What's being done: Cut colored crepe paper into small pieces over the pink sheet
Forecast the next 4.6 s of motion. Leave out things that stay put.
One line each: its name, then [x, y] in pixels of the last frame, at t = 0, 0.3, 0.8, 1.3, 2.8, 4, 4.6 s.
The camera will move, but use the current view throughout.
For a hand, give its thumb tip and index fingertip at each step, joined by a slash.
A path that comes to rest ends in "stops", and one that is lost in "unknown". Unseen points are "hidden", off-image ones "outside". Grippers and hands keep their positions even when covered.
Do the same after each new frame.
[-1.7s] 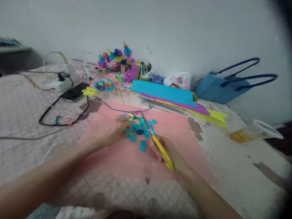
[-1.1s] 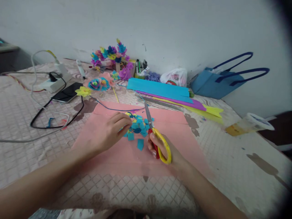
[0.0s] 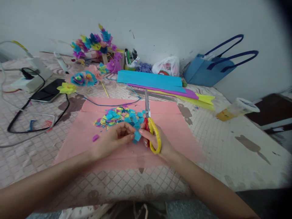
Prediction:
left hand: [136, 136]/[134, 134] [135, 139]/[133, 136] [131, 140]/[136, 135] [134, 139]/[136, 139] [137, 142]/[133, 138] [136, 139]/[131, 141] [135, 139]/[130, 141]
right hand: [137, 130]/[142, 130] [136, 133]/[141, 132] [139, 133]/[142, 130] [138, 134]/[142, 131] [137, 135]/[142, 132] [136, 138]/[140, 134] [135, 139]/[140, 134]

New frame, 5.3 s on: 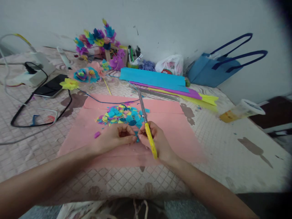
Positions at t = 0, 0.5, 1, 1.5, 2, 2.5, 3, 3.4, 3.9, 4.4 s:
left hand: [138, 139]/[133, 139] [137, 139]/[132, 141] [137, 139]/[133, 141] [137, 139]/[133, 141] [138, 140]/[133, 141] [139, 142]/[135, 144] [140, 144]/[137, 144] [137, 133]/[132, 137] stops

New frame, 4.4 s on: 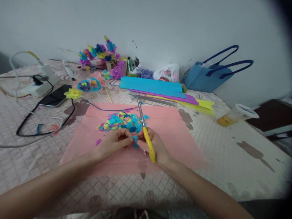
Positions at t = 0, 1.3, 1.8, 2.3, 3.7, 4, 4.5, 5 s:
yellow and red handled scissors: [145, 130] [151, 135] [146, 138] [145, 138] [144, 139] [143, 139] [147, 137] [152, 132]
small blue crepe paper piece: [135, 139] [134, 114] [129, 113] [128, 112] [127, 112] [127, 112] [129, 118] [137, 144]
left hand: [136, 139]/[131, 142] [135, 113]/[130, 116] [129, 112]/[125, 116] [130, 112]/[124, 115] [129, 111]/[125, 115] [128, 112]/[124, 115] [130, 116]/[126, 120] [139, 145]/[134, 144]
right hand: [136, 143]/[140, 137] [146, 139]/[145, 143] [140, 142]/[143, 146] [134, 145]/[143, 147] [136, 141]/[143, 148] [135, 145]/[141, 147] [146, 134]/[140, 145] [140, 142]/[144, 138]

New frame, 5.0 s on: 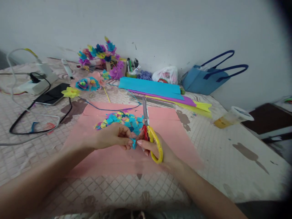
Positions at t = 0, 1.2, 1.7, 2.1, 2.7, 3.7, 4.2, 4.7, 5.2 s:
yellow and red handled scissors: [149, 132] [149, 130] [152, 129] [151, 129] [152, 129] [153, 129] [154, 128] [152, 128] [150, 129]
small blue crepe paper piece: [134, 144] [136, 140] [138, 140] [137, 142] [139, 140] [139, 137] [139, 137] [139, 139] [139, 142]
left hand: [136, 144]/[131, 144] [138, 143]/[137, 138] [136, 140]/[137, 143] [135, 143]/[137, 142] [140, 140]/[138, 140] [140, 137]/[136, 138] [140, 137]/[137, 134] [141, 140]/[138, 135] [140, 142]/[138, 136]
right hand: [136, 142]/[141, 139] [139, 142]/[143, 136] [142, 140]/[144, 136] [141, 139]/[144, 136] [141, 139]/[145, 135] [140, 138]/[145, 134] [141, 135]/[147, 134] [140, 137]/[145, 134] [140, 140]/[144, 136]

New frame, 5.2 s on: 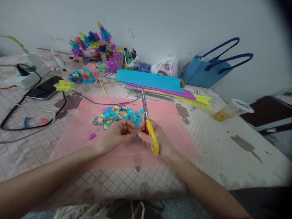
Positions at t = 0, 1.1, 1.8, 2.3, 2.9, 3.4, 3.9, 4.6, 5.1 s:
yellow and red handled scissors: [148, 123] [150, 123] [153, 121] [151, 122] [150, 122] [149, 123] [148, 124] [143, 130] [140, 135]
small blue crepe paper piece: [137, 136] [136, 135] [138, 132] [136, 133] [137, 134] [136, 135] [135, 137] [126, 123] [119, 116]
left hand: [138, 136]/[135, 130] [141, 142]/[139, 140] [138, 127]/[138, 134] [140, 135]/[136, 139] [139, 134]/[136, 137] [139, 133]/[135, 137] [138, 132]/[134, 138] [129, 125]/[124, 126] [122, 117]/[117, 121]
right hand: [138, 134]/[142, 130] [138, 133]/[144, 129] [140, 130]/[145, 127] [141, 124]/[144, 128] [138, 133]/[144, 128] [138, 129]/[143, 130] [137, 136]/[142, 130] [136, 137]/[142, 139] [135, 137]/[143, 143]

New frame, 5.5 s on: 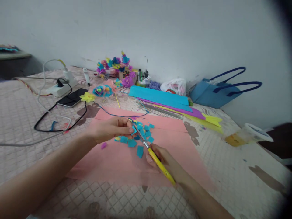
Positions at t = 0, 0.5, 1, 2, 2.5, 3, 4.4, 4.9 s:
yellow and red handled scissors: [151, 151] [151, 151] [155, 143] [158, 138] [160, 139] [160, 139] [160, 139] [154, 146]
small blue crepe paper piece: [134, 130] [134, 130] [140, 142] [145, 149] [146, 147] [146, 148] [146, 149] [136, 124]
left hand: [137, 132]/[131, 133] [136, 132]/[131, 134] [142, 144]/[137, 145] [147, 159]/[144, 149] [148, 148]/[144, 150] [148, 147]/[144, 151] [150, 150]/[144, 151] [138, 125]/[132, 127]
right hand: [146, 155]/[152, 159] [147, 156]/[154, 160] [148, 148]/[151, 152] [148, 151]/[151, 146] [148, 149]/[153, 145] [150, 144]/[153, 146] [148, 145]/[153, 146] [145, 151]/[152, 155]

